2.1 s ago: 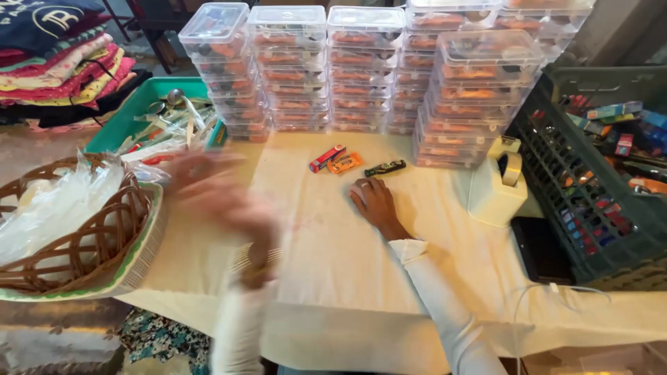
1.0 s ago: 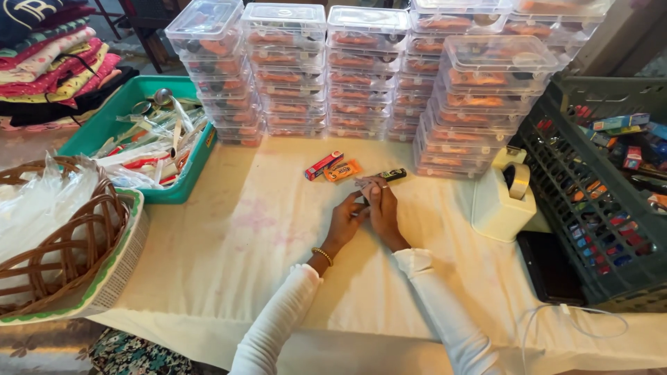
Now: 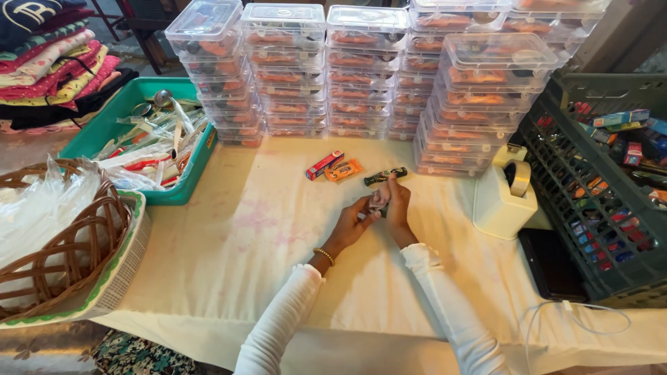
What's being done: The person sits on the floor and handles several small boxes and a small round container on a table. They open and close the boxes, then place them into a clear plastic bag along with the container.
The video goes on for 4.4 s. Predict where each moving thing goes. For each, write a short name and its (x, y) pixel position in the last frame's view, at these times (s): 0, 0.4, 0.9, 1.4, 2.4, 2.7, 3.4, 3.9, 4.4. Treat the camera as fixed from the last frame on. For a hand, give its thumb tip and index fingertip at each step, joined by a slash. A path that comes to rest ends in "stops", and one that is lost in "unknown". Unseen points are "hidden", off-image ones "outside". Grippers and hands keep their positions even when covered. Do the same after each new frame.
pinkish-brown wiping cloth: (381, 195) (354, 198) (358, 202) (362, 205) (370, 198) (379, 192) (384, 191) (380, 196) (368, 205)
left hand: (378, 213)/(376, 198) (357, 202)/(362, 191) (362, 202)/(367, 199) (361, 204)/(366, 199) (367, 211)/(370, 205) (378, 216)/(378, 196) (381, 216)/(380, 198) (379, 218)/(376, 197) (370, 213)/(375, 201)
right hand: (394, 175)/(388, 198) (355, 200)/(357, 180) (359, 204)/(362, 186) (357, 209)/(361, 183) (370, 201)/(369, 186) (387, 190)/(376, 193) (393, 190)/(376, 190) (392, 192)/(376, 190) (369, 203)/(368, 188)

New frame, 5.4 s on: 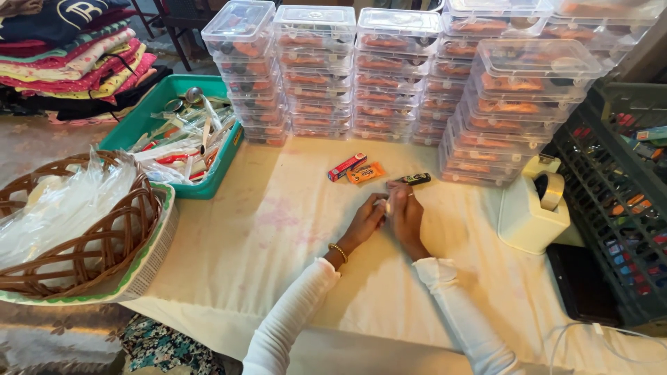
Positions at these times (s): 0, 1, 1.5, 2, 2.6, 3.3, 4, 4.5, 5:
small round black container: (384, 208) (390, 210) (395, 212) (401, 213) (388, 210) (393, 202) (393, 203) (392, 203) (392, 211)
pinkish-brown wiping cloth: (395, 194) (397, 196) (388, 204) (402, 193) (399, 200) (406, 196) (379, 202) (401, 190) (401, 192)
left hand: (385, 207)/(389, 201) (392, 218)/(391, 197) (386, 211)/(389, 210) (401, 229)/(404, 204) (394, 218)/(399, 198) (398, 217)/(386, 190) (376, 201)/(385, 193) (394, 215)/(399, 196) (392, 221)/(397, 197)
right hand: (401, 193)/(390, 188) (403, 196)/(388, 191) (386, 201)/(384, 189) (422, 186)/(394, 190) (398, 198)/(395, 187) (407, 188)/(405, 181) (374, 210)/(376, 194) (403, 189)/(403, 182) (403, 191)/(395, 187)

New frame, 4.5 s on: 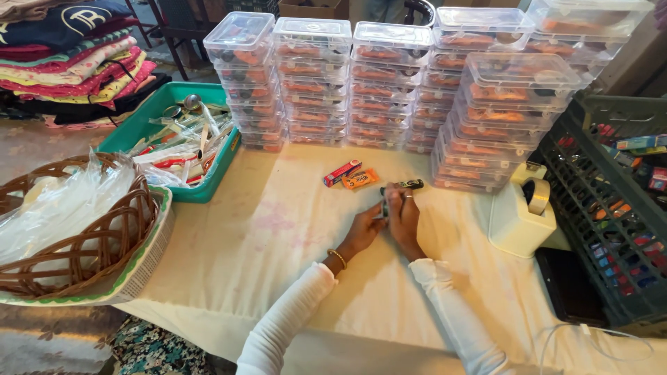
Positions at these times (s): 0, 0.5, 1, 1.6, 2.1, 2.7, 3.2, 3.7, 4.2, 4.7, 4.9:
small round black container: (384, 208) (384, 216) (378, 220) (377, 224) (378, 227) (373, 218) (374, 208) (374, 199) (375, 196) (375, 199) (379, 210)
pinkish-brown wiping cloth: (392, 195) (392, 197) (383, 200) (377, 206) (380, 205) (377, 199) (375, 197) (389, 198) (388, 195) (383, 189) (382, 197)
left hand: (386, 219)/(390, 201) (383, 225)/(388, 202) (384, 227)/(384, 207) (385, 230)/(383, 216) (387, 231)/(388, 217) (385, 224)/(380, 204) (375, 214)/(374, 199) (381, 211)/(376, 197) (378, 208)/(376, 195) (373, 201)/(373, 191) (377, 205)/(379, 199)
right hand: (394, 194)/(394, 187) (394, 196)/(387, 192) (384, 201)/(379, 196) (378, 205)/(377, 197) (385, 201)/(380, 197) (380, 199)/(376, 192) (375, 201)/(379, 193) (390, 192)/(385, 191) stops

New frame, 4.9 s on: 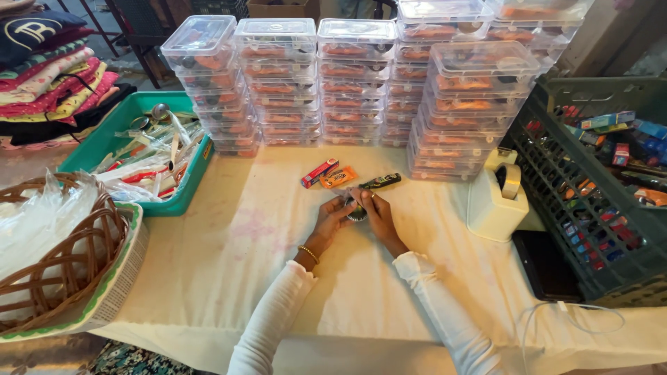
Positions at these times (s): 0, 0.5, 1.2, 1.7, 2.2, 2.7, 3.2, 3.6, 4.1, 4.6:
small round black container: (354, 208) (346, 204) (340, 203) (341, 203) (349, 206) hidden hidden hidden hidden hidden
pinkish-brown wiping cloth: (355, 195) (353, 194) (346, 193) (348, 192) (351, 193) (347, 192) (348, 203) (354, 201) (357, 204) (351, 215)
left hand: (352, 203)/(354, 197) (345, 200)/(347, 193) (347, 207)/(343, 192) (347, 208)/(344, 197) (348, 205)/(349, 199) (339, 203)/(339, 185) (343, 206)/(349, 194) (349, 205)/(358, 198) (353, 211)/(362, 208) (357, 220)/(363, 218)
right hand: (364, 194)/(354, 188) (351, 206)/(358, 183) (345, 213)/(351, 185) (345, 213)/(351, 185) (344, 216)/(355, 185) (337, 223)/(347, 188) (352, 212)/(353, 189) (358, 206)/(357, 188) (359, 207)/(354, 194) (352, 216)/(349, 209)

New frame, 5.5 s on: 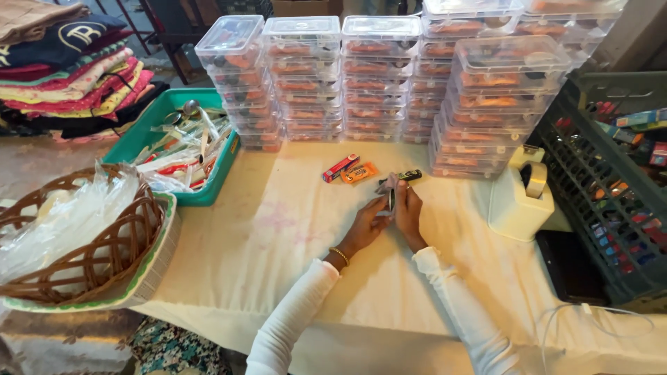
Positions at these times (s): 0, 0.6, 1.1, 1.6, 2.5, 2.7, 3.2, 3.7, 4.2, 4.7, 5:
small round black container: (391, 200) (390, 204) (395, 206) (386, 211) (390, 213) (386, 217) (390, 212) (390, 213) (387, 203) (322, 191) (286, 184)
pinkish-brown wiping cloth: (391, 185) (388, 189) (391, 189) (384, 194) (385, 193) (385, 193) (386, 192) (387, 190) (392, 186) (414, 187) (417, 186)
left hand: (386, 214)/(388, 197) (389, 214)/(387, 210) (388, 218)/(393, 199) (385, 218)/(387, 204) (387, 222)/(395, 205) (385, 225)/(388, 204) (394, 224)/(390, 203) (396, 224)/(392, 201) (395, 218)/(387, 192) (297, 189)/(294, 167) (331, 179)/(326, 161)
right hand: (400, 183)/(387, 181) (400, 185)/(387, 183) (405, 185)/(388, 184) (396, 188)/(381, 190) (399, 184)/(379, 183) (392, 189)/(381, 187) (400, 182)/(381, 183) (400, 183)/(380, 185) (405, 182)/(383, 181) (436, 171)/(416, 168) (448, 175)/(419, 168)

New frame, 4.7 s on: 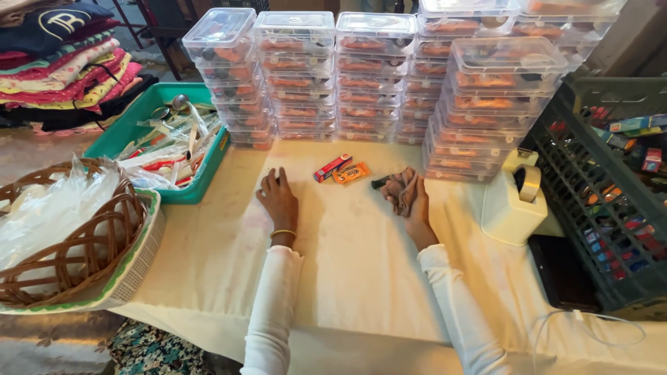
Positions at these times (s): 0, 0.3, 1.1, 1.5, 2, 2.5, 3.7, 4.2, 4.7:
small round black container: (306, 191) (271, 183) stops
pinkish-brown wiping cloth: (401, 191) (404, 190) (410, 193) (407, 196) (402, 193) (408, 199) (392, 190) (403, 198) (375, 200)
small red and blue toothpaste box: (332, 168) (332, 168) (395, 200) (390, 194) (396, 191) (392, 207) (382, 204) (381, 204) (365, 196)
left hand: (284, 188)/(281, 166) (319, 180)/(314, 161) (385, 212)/(385, 198) (377, 206)/(379, 192) (375, 210)/(379, 196) (383, 222)/(382, 211) (376, 220)/(370, 209) (369, 207)/(369, 208) (361, 198)/(360, 181)
right hand: (423, 175)/(404, 171) (435, 179)/(407, 171) (422, 174)/(414, 179) (418, 172)/(413, 173) (430, 180)/(406, 180) (418, 182)/(408, 186) (388, 183)/(385, 187) (406, 179)/(405, 181) (369, 205)/(376, 191)

